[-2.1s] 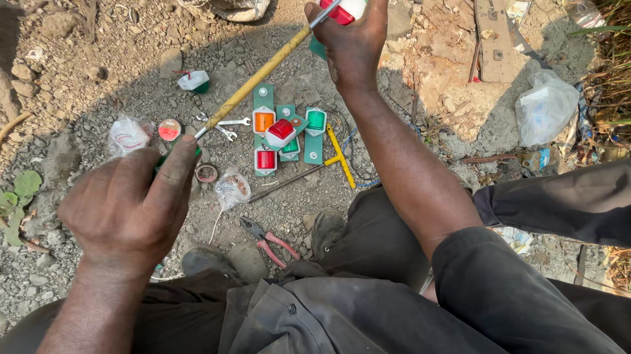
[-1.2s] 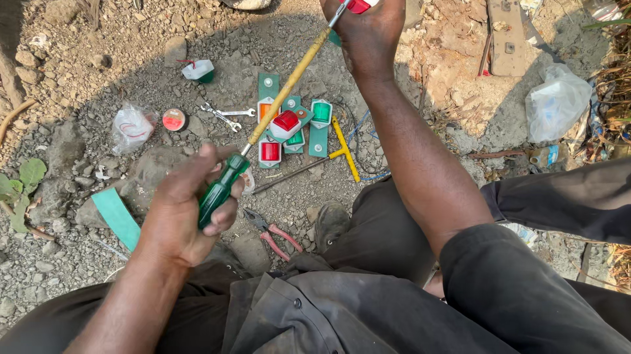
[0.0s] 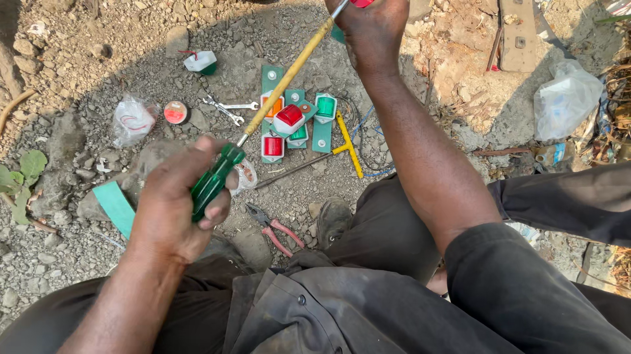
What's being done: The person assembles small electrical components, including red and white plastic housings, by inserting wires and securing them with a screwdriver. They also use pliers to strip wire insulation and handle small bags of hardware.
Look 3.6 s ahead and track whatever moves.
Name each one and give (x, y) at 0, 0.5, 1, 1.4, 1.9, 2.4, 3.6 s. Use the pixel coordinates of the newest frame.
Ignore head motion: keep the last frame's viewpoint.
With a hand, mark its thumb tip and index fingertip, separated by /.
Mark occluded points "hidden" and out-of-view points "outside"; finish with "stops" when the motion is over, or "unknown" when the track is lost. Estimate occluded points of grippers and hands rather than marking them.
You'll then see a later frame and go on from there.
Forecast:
long screwdriver with green handle and yellow shaft: (266, 108) (251, 93) (248, 84) (243, 87) (267, 103) stops
red and white lamp on green strip: (357, 5) (349, 6) outside outside (347, 4) (347, 5) (358, 8)
left hand: (231, 156)/(228, 144) (222, 153)/(210, 134) (220, 145)/(197, 126) (212, 144)/(196, 112) (214, 149)/(211, 143) (218, 156)/(213, 145) (231, 163)/(221, 146)
right hand: (333, 2)/outside outside (317, 5)/outside (317, 5)/outside (318, 4)/outside (317, 4)/outside (332, 2)/outside

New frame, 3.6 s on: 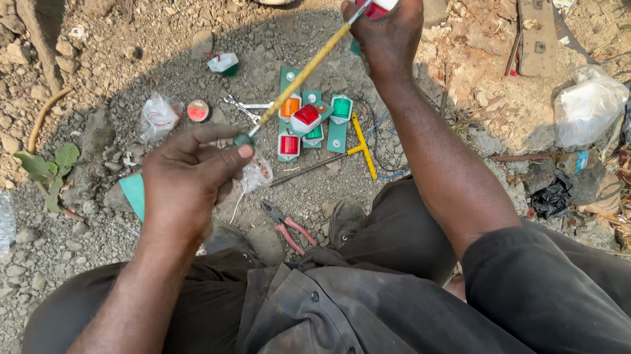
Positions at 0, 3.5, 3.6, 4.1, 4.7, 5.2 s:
long screwdriver with green handle and yellow shaft: (283, 96) (181, 155) (228, 170) (264, 183) stops
red and white lamp on green strip: (377, 10) hidden (300, 147) (293, 162) (251, 162) (252, 161)
cream-colored wire: (237, 206) (237, 206) (237, 206) (153, 250) (80, 233) (189, 185)
left hand: (251, 154)/(243, 138) (151, 187)/(152, 180) (217, 202)/(215, 194) (247, 206)/(242, 201) outside/(21, 168) (185, 160)/(186, 159)

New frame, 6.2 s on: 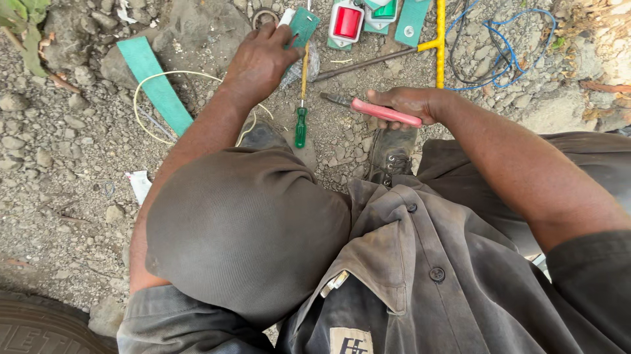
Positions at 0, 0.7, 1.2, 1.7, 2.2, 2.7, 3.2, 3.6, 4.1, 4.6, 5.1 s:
red and white lamp on green strip: (300, 26) (267, 74) (269, 66) (276, 60) (272, 66) (271, 64) (267, 66) (256, 74) (261, 73) (265, 65) (265, 61)
pliers with pink handles: (367, 106) (339, 72) (309, 71) (298, 62) (292, 66) (291, 70) (286, 75) (325, 63) (321, 56) (326, 49) (325, 50)
left hand: (282, 58)/(294, 54) (265, 67)/(265, 66) (260, 54)/(267, 55) (273, 62)/(280, 64) (276, 63)/(280, 67) (267, 62)/(271, 69) (256, 60)/(262, 64) (233, 73)/(229, 62) (246, 74)/(248, 58) (236, 58)/(242, 51) (244, 55)/(253, 60)
right hand: (370, 103)/(365, 121) (355, 110)/(364, 73) (340, 98)/(321, 72) (335, 91)/(323, 60) (332, 86)/(324, 62) (324, 88)/(322, 77) (316, 98)/(298, 96) (336, 89)/(326, 79) (334, 92)/(323, 80) (343, 89)/(331, 75) (344, 89)/(331, 77)

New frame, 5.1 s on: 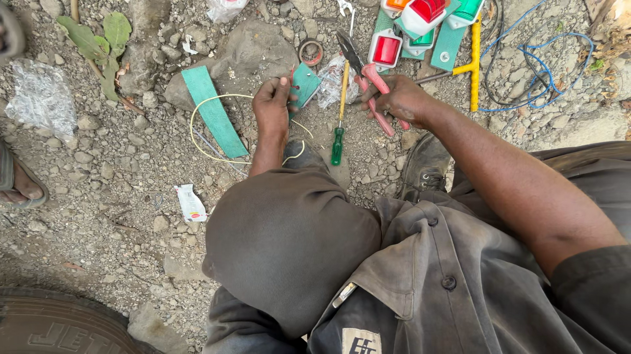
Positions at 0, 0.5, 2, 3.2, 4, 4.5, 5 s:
red and white lamp on green strip: (304, 85) (312, 88) (289, 106) (301, 92) (297, 102) stops
pliers with pink handles: (367, 76) (352, 81) (340, 91) (331, 97) (373, 83) (364, 73) (319, 37)
cream-colored wire: (215, 97) (215, 97) (215, 97) (215, 97) (215, 97) (207, 93) (190, 108)
left hand: (285, 79)/(292, 84) (298, 81)/(303, 81) (310, 85)/(314, 90) (290, 82)/(297, 90) (287, 98)/(285, 94) (298, 125)/(299, 116) (231, 53)/(238, 49)
right hand: (378, 110)/(366, 98) (376, 110)/(363, 90) (368, 106)/(366, 91) (351, 122)/(333, 114) (383, 112)/(389, 95) (368, 93)/(370, 89) (342, 84)/(319, 62)

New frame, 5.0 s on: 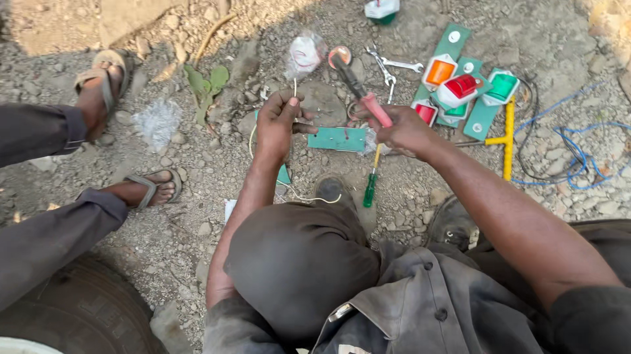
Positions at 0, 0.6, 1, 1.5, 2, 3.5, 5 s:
pliers with pink handles: (367, 98) (355, 120) (354, 122) (351, 127) (344, 127) (397, 136) (393, 133)
cream-colored wire: (254, 138) (246, 120) (245, 119) (256, 129) (208, 101) (243, 104) (238, 109)
left hand: (294, 102)/(301, 100) (323, 111)/(324, 108) (323, 111)/(324, 113) (324, 116)/(327, 125) (315, 113)/(313, 113) (315, 141)/(310, 127) outside
right hand: (380, 138)/(364, 117) (376, 150)/(360, 116) (372, 147)/(363, 122) (371, 150)/(358, 125) (358, 152)/(357, 139) (406, 145)/(415, 135) (450, 147)/(454, 96)

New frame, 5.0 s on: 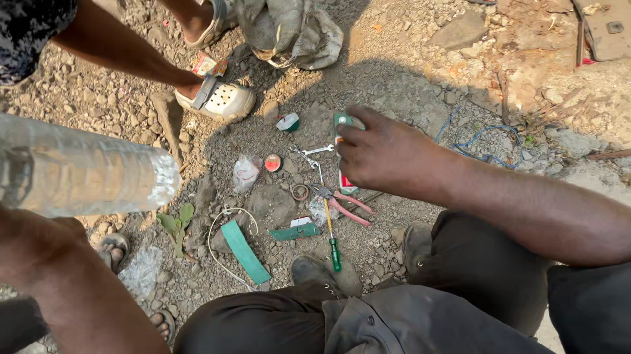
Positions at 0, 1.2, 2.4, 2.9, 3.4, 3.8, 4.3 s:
clear plastic water bottle with blue cap: (84, 172) (353, 118) (355, 124) (325, 156) (303, 179) (299, 162) (302, 162)
left hand: (84, 178)/(3, 149) (350, 27)/outside unknown
right hand: (334, 194)/(320, 164) (359, 179)/(344, 128) (350, 163)/(348, 110) unknown

